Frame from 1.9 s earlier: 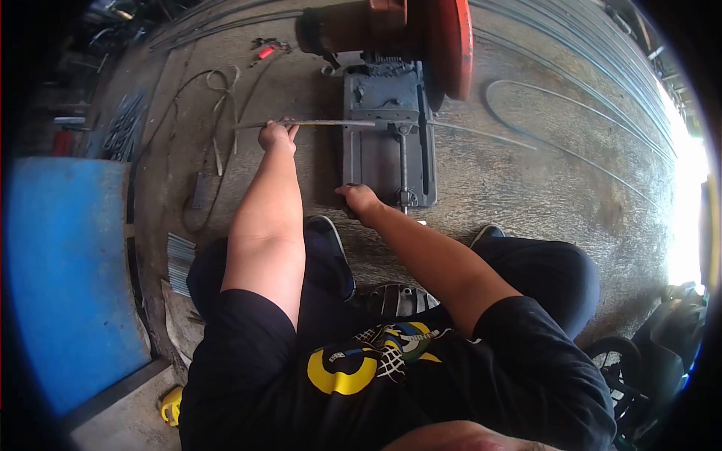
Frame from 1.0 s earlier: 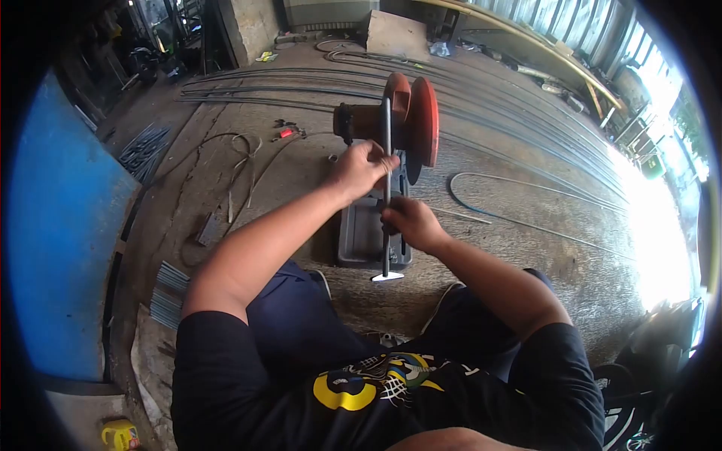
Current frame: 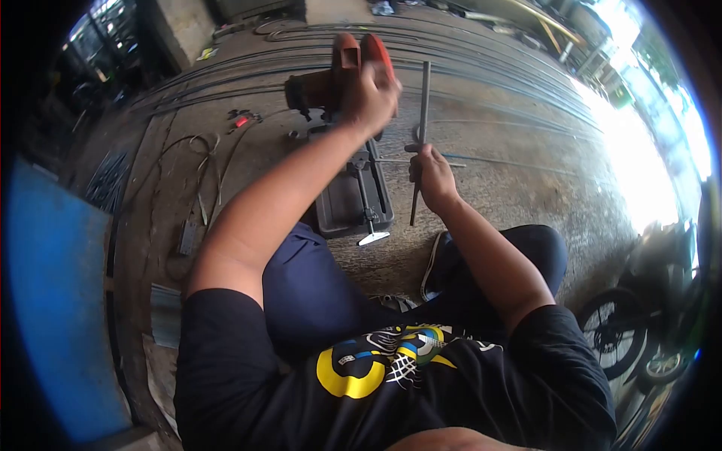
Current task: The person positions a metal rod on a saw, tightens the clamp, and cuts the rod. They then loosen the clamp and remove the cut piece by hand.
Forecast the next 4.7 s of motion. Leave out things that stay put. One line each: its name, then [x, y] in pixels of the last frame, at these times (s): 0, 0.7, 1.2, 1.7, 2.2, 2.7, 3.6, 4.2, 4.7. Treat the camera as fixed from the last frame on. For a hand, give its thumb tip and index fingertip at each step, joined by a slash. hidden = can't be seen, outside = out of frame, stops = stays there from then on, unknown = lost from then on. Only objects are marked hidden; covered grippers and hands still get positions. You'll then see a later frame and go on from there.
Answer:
short metal rod: [421, 144] [406, 203] [402, 201] [404, 198] [403, 195] [401, 194] [402, 198] [401, 189] [399, 197]
red chop saw with grey base: [347, 124] [376, 118] [375, 123] stops
left hand: [391, 79]/[387, 74] [358, 59]/[356, 62] stops
right hand: [420, 145]/[404, 154] [408, 193]/[404, 202] [401, 191]/[398, 201] [402, 186]/[398, 192] [398, 189]/[401, 193] [400, 186]/[396, 193] [398, 187]/[395, 193] [396, 188]/[401, 192] [397, 187]/[393, 195]

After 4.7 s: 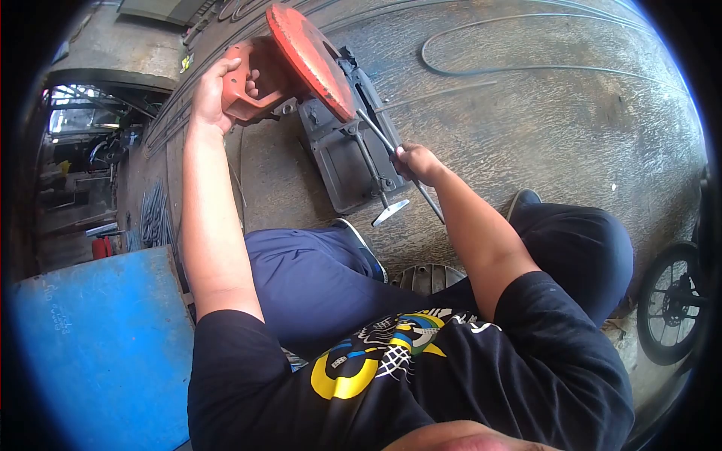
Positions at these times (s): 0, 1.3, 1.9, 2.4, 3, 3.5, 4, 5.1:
short metal rod: [402, 162] [402, 154] [403, 162] [402, 156] [399, 148] [406, 168] [418, 155] [406, 167]
right hand: [395, 150]/[394, 160] [397, 148]/[400, 152] [394, 145]/[391, 156] [390, 146]/[399, 151] [389, 142]/[396, 149] [391, 146]/[390, 156] [403, 146]/[412, 147] [394, 145]/[389, 156]

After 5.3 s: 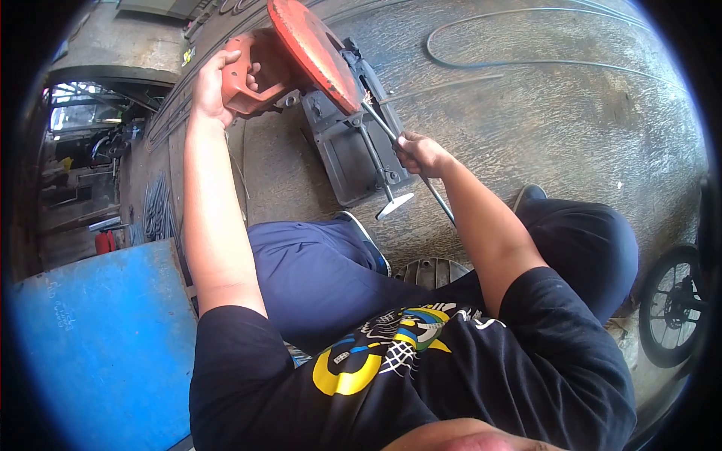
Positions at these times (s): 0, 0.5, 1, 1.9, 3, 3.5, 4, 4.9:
short metal rod: [411, 158] [423, 114] [412, 72] stops
right hand: [397, 139]/[395, 147] [415, 110]/[416, 111] [409, 71]/[410, 73] [405, 76]/[408, 79] stops

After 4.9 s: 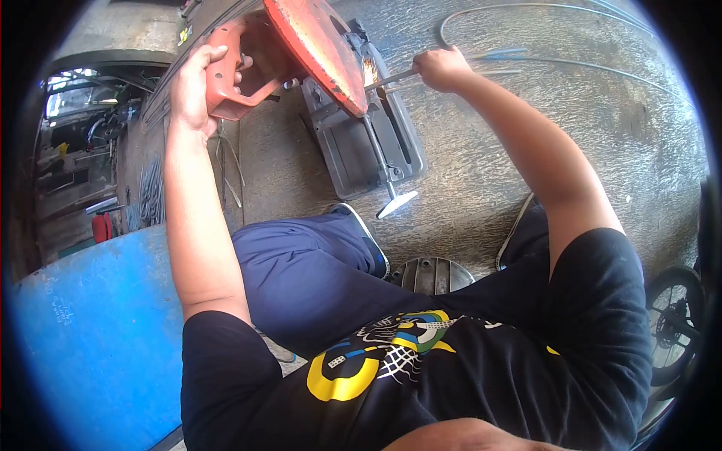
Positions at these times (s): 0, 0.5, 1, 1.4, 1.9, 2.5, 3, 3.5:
short metal rod: [424, 69] [424, 69] [423, 69] [423, 68] [425, 69] [463, 32] [298, 154] [243, 204]
red chop saw with grey base: [328, 88] [328, 88] [328, 88] [328, 88] [328, 88] [308, 98] [154, 239] [154, 239]
left hand: [220, 48]/[234, 41] [220, 48]/[235, 40] [219, 47]/[234, 41] [219, 47]/[233, 41] [219, 47]/[236, 40] [227, 42]/[215, 33] [150, 167]/[185, 95] [195, 168]/[204, 148]
right hand: [419, 69]/[420, 72] [419, 69]/[420, 71] [419, 69]/[419, 71] [420, 68]/[420, 71] [421, 69]/[421, 70] [448, 20]/[452, 35] [291, 110]/[292, 142] [253, 229]/[269, 201]

